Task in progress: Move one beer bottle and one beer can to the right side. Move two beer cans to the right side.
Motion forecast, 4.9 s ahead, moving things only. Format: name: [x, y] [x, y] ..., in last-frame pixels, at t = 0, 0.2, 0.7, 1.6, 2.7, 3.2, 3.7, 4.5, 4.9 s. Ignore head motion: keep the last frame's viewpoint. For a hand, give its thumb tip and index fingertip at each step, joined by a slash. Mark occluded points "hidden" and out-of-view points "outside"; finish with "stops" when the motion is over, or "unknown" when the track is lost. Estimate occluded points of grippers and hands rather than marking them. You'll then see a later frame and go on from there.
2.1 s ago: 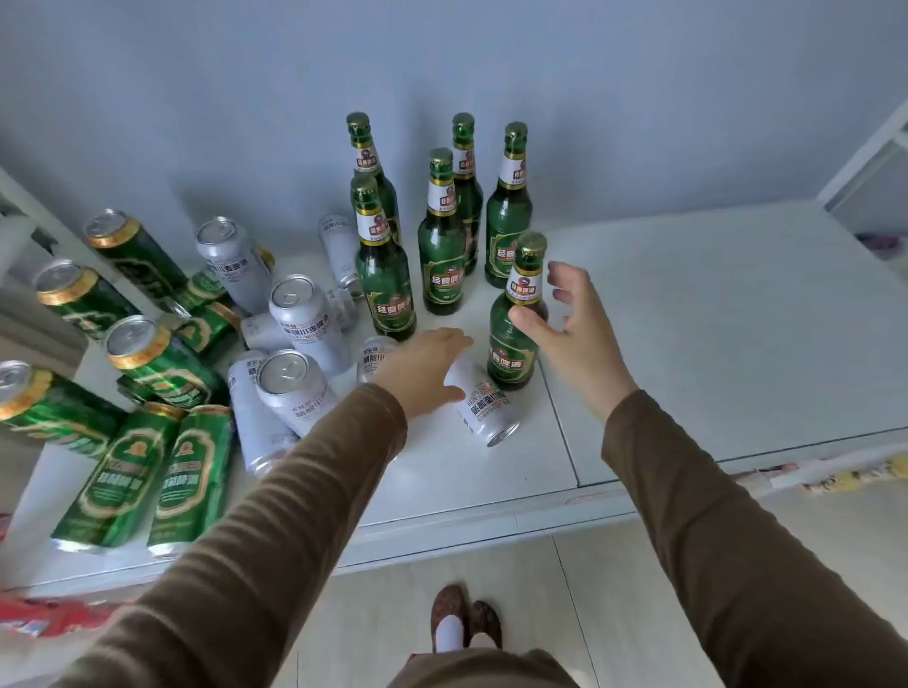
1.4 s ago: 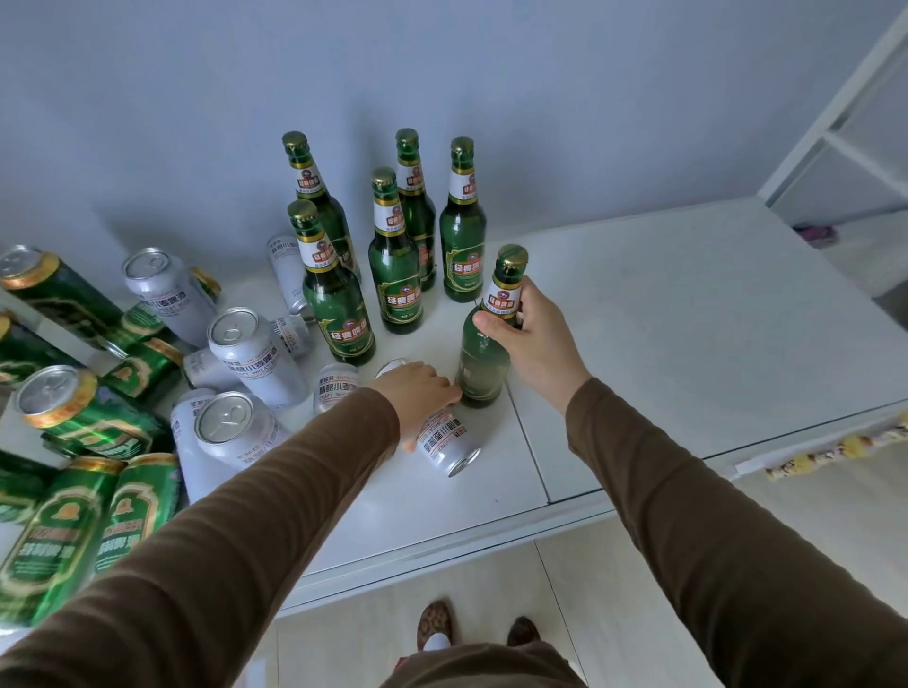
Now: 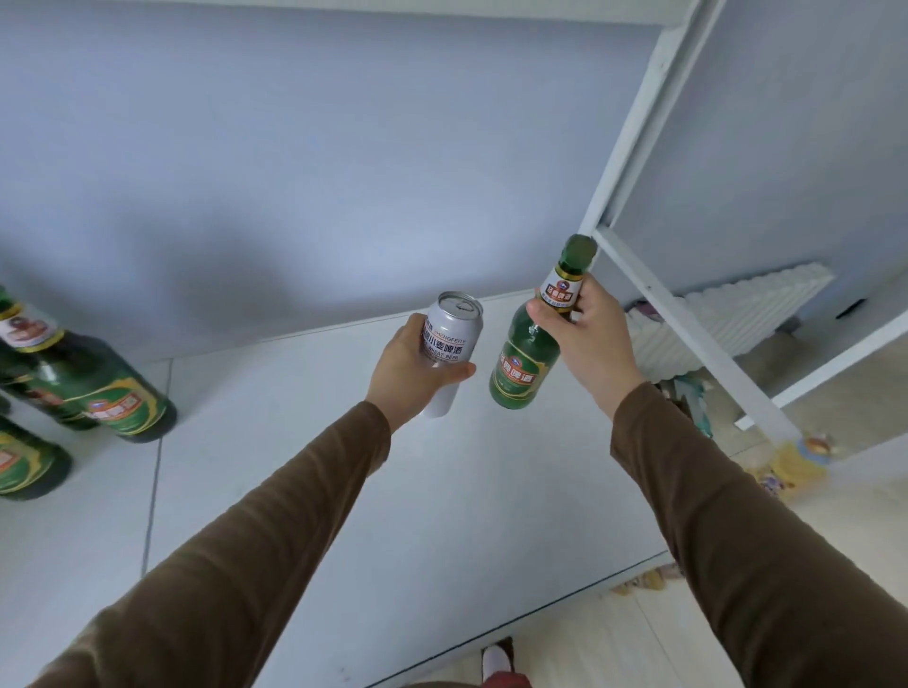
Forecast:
green glass beer bottle: [533, 338] [561, 308] [562, 287] stops
silver beer can: [447, 349] [486, 310] [508, 285] [495, 291] stops
left hand: [473, 369]/[445, 339] [510, 327]/[479, 304] [531, 297]/[498, 279] [504, 322]/[467, 286] [194, 503]/[152, 438] outside outside outside outside
right hand: [530, 305]/[544, 295] [557, 278]/[569, 271] [559, 255]/[569, 246] [558, 277]/[578, 250] [264, 475]/[284, 408] outside outside outside outside

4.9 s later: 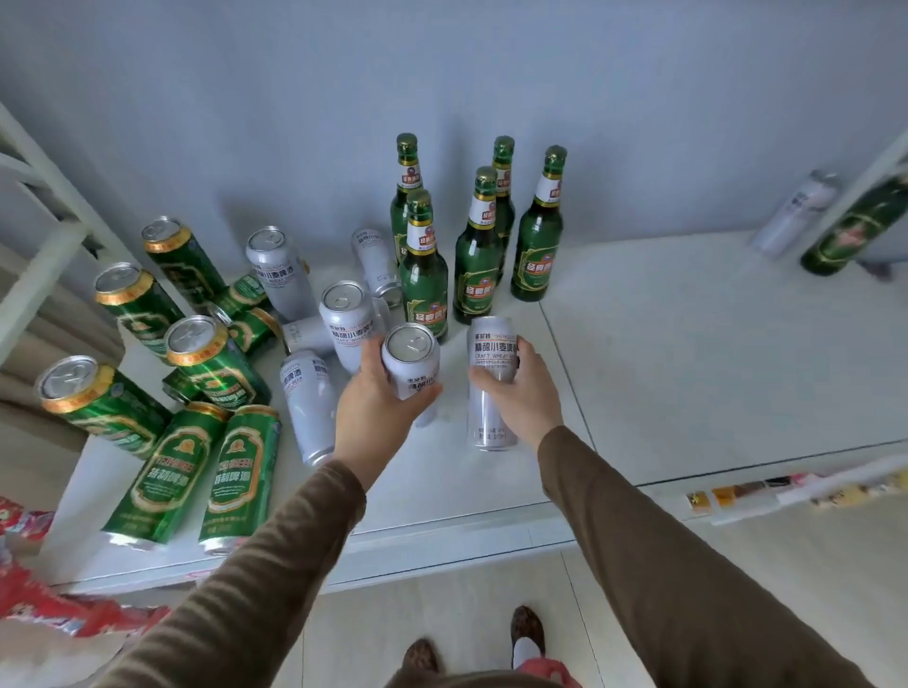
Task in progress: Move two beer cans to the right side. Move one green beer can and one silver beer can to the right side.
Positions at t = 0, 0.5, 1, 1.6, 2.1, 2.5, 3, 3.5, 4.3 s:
silver beer can: [411, 369] [621, 340] [736, 304] [787, 252] [777, 229] [768, 230] stops
silver beer can: [491, 383] [721, 352] [827, 315] [878, 256] [847, 244] [827, 250] stops
left hand: [441, 386]/[396, 343] [650, 356]/[612, 316] [763, 316]/[731, 284] [815, 261]/[783, 231] [805, 233]/[776, 213] [795, 237]/[769, 215] [789, 241]/[755, 200] [728, 265]/[705, 226] [541, 367]/[503, 329]
right hand: [469, 369]/[495, 347] [700, 353]/[727, 326] [808, 317]/[838, 288] [862, 260]/[885, 234] [836, 253]/[867, 223] [819, 260]/[848, 229] [878, 221]/outside [788, 250]/[792, 210] [586, 340]/[578, 298]

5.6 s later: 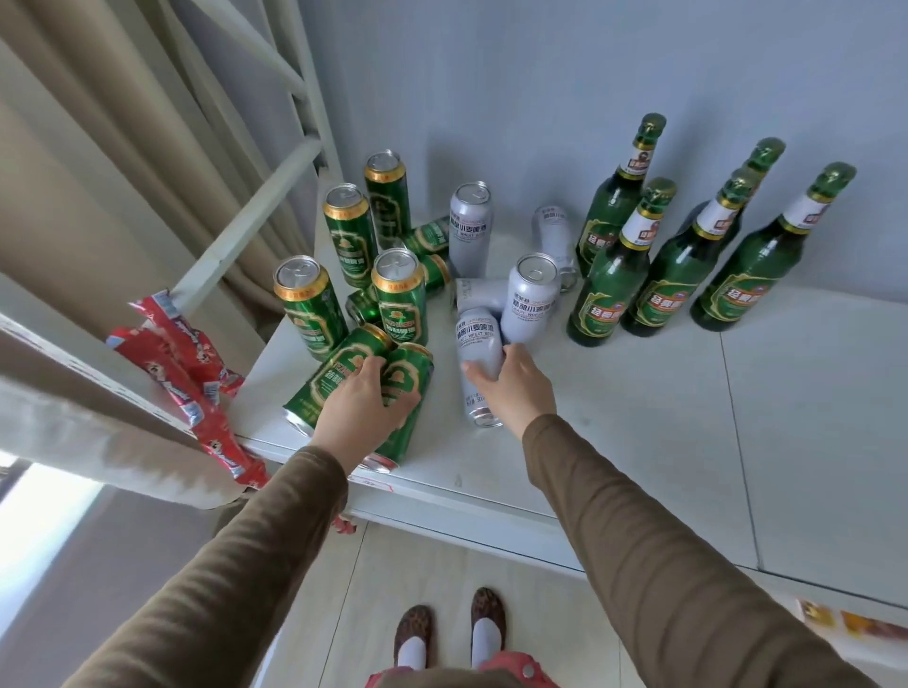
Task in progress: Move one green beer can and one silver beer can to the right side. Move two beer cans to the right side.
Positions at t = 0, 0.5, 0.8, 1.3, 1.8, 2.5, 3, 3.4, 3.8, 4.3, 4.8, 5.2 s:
green beer can with gold rim: [399, 403] [401, 411] [440, 407] [694, 435] outside outside outside outside outside stops
silver beer can: [480, 365] [483, 381] [536, 403] [806, 488] outside outside outside outside outside stops
left hand: [416, 391]/[381, 360] [430, 409]/[388, 395] [470, 413]/[429, 372] [707, 458]/[673, 395] outside outside outside outside outside outside/[895, 365] [755, 422]/[739, 374] [663, 411]/[646, 363]
right hand: [466, 361]/[500, 363] [465, 388]/[503, 376] [515, 413]/[556, 388] [764, 498]/[800, 478] outside outside outside outside outside outside [811, 439]/[824, 397] [709, 417]/[717, 375]

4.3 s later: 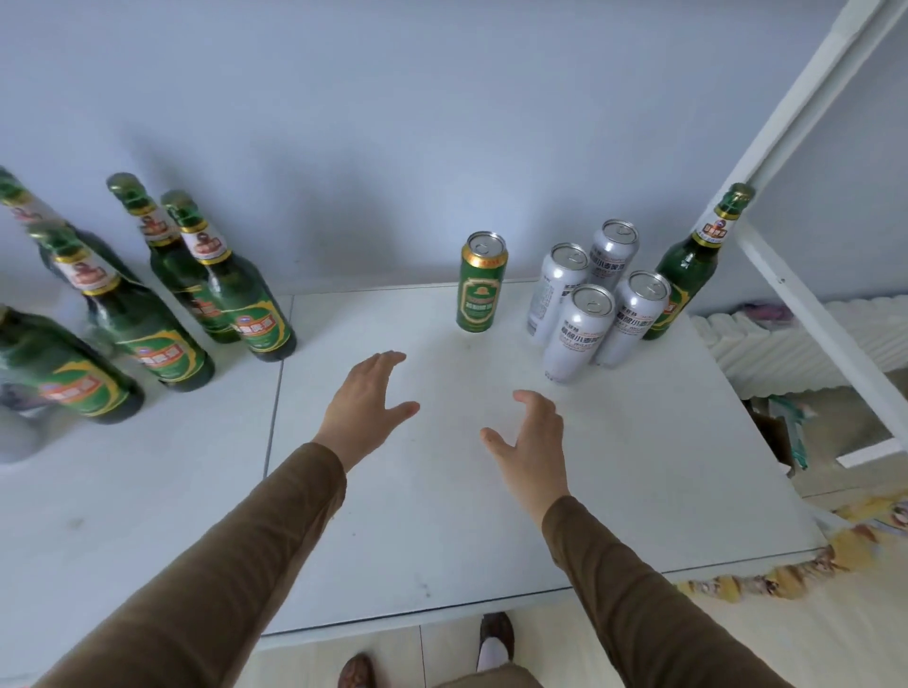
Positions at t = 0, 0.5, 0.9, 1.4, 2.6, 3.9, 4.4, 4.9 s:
green beer can with gold rim: outside outside outside outside outside [256, 451] [401, 376] [487, 345]
silver beer can: outside outside outside outside outside [412, 488] [562, 411] [668, 376]
left hand: [414, 403]/[401, 355] [251, 463]/[240, 412] [125, 490]/[110, 437] outside outside [286, 479]/[246, 421] [430, 399]/[396, 355] [519, 362]/[482, 326]
right hand: [488, 434]/[514, 401] [297, 465]/[318, 413] [174, 480]/[195, 426] outside outside [344, 517]/[405, 483] [519, 419]/[566, 400] [648, 376]/[686, 362]

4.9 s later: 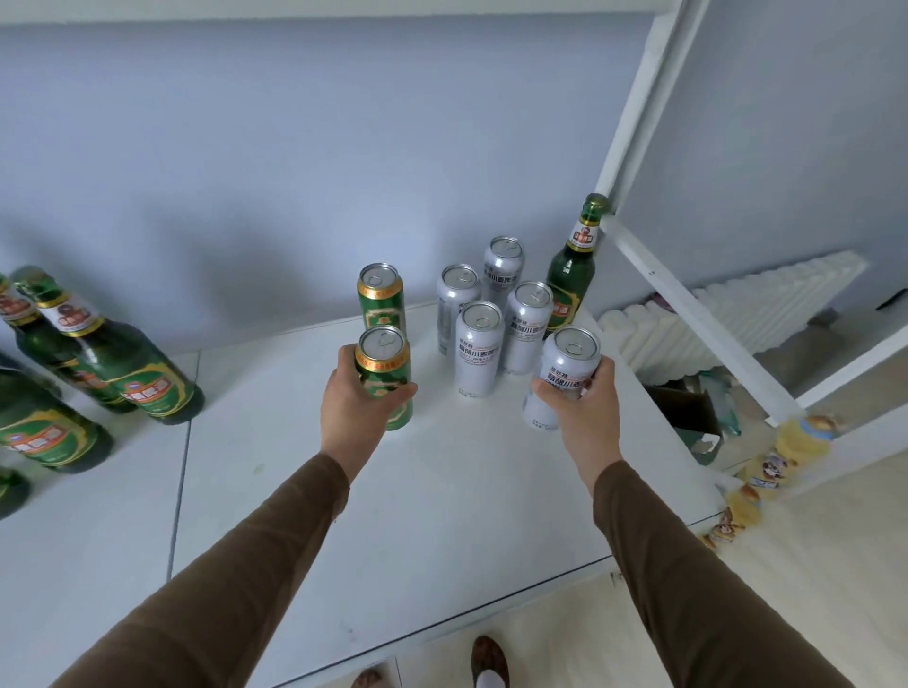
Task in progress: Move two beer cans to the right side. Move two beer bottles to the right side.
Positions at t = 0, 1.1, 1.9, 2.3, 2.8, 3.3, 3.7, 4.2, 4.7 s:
green glass beer bottle: outside outside outside outside outside outside outside [36, 436] [346, 439]
green glass beer bottle: [36, 421] [36, 421] [36, 421] [36, 421] [36, 421] [16, 405] [32, 409] [217, 418] [475, 434]
left hand: [415, 388]/[375, 358] [406, 394]/[350, 343] [114, 568]/[70, 508] [11, 601]/outside outside outside outside [40, 414]/[16, 401] [364, 411]/[350, 386]
right hand: [533, 382]/[568, 363] [542, 354]/[604, 312] [189, 540]/[187, 470] [73, 553]/[79, 478] outside outside outside [134, 399]/[169, 385] [443, 415]/[470, 401]

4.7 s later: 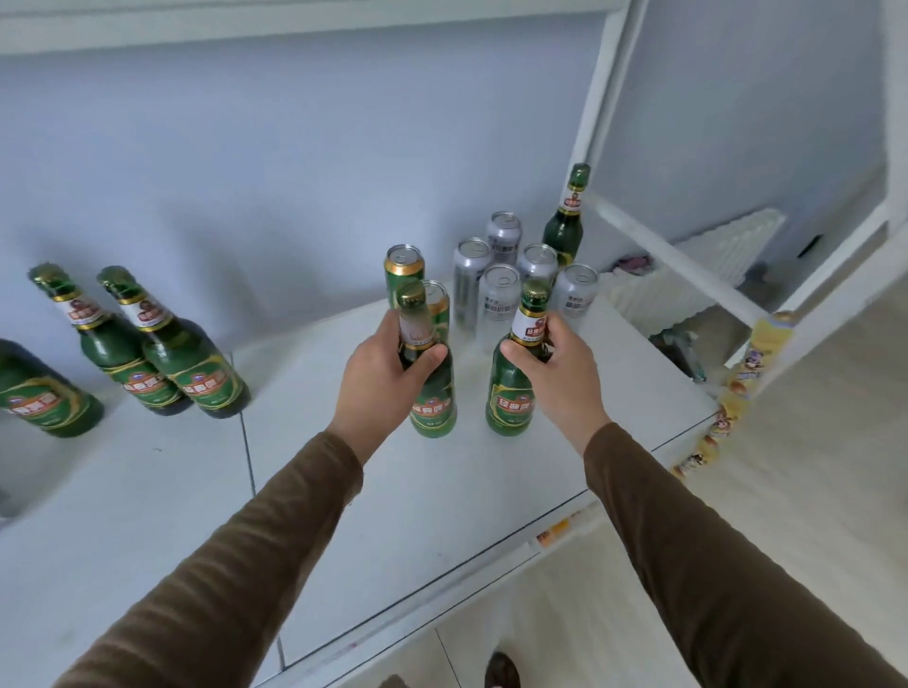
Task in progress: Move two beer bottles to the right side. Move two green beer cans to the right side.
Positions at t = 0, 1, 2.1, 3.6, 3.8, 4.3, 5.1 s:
green glass beer bottle: [427, 372] [526, 322] [564, 333] hidden hidden hidden hidden
green glass beer bottle: [518, 367] [580, 331] hidden hidden hidden hidden hidden
left hand: [441, 345]/[422, 330] [535, 304]/[513, 291] [487, 349]/[455, 292] outside outside outside outside
right hand: [503, 341]/[519, 330] [576, 308]/[588, 297] [554, 317]/[568, 237] outside outside outside outside

